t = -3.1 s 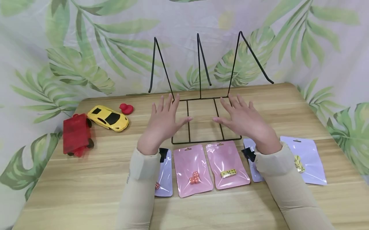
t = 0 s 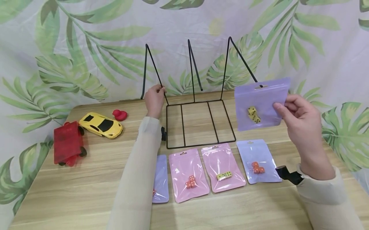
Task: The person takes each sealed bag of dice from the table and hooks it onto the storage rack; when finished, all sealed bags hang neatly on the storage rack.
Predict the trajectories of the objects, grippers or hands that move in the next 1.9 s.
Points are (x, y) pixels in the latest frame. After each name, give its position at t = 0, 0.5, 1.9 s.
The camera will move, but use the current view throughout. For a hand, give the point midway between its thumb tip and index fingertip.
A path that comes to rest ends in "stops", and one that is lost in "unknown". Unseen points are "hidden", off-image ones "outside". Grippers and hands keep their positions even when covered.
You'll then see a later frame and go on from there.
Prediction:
purple bag of yellow dice: (261, 104) (251, 100) (234, 64)
right hand: (267, 104) (255, 95) (242, 66)

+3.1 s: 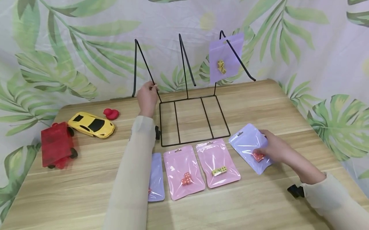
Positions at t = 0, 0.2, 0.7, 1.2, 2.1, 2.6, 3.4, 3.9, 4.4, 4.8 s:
purple bag of red dice: hidden (247, 140) (204, 114) (191, 101) (182, 66) (180, 60) stops
pink bag of yellow dice: (218, 163) (218, 163) (218, 163) (218, 163) (218, 163) (218, 163) (218, 163) (219, 167) (226, 162) (209, 126)

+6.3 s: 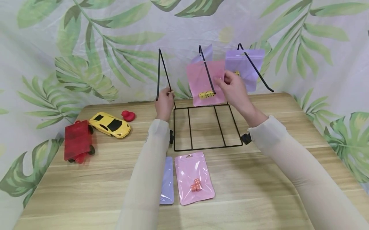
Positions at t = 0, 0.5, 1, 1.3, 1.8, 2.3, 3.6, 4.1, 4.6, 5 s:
pink bag of red dice: (194, 178) (194, 178) (194, 178) (195, 178) (203, 175) (233, 137) (256, 92) (250, 82) (247, 79) (247, 79)
right hand: (208, 81) (213, 97) (200, 164) (196, 171) (204, 166) (238, 135) (258, 93) (251, 85) (242, 102) (195, 161)

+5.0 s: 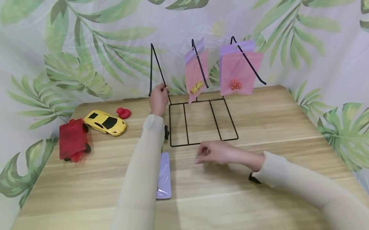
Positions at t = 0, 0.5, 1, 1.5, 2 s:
purple bag of red dice: (164, 176) (164, 176) (167, 172) (193, 143) (205, 109)
right hand: (190, 156) (158, 163) (170, 155) (201, 128) (217, 96)

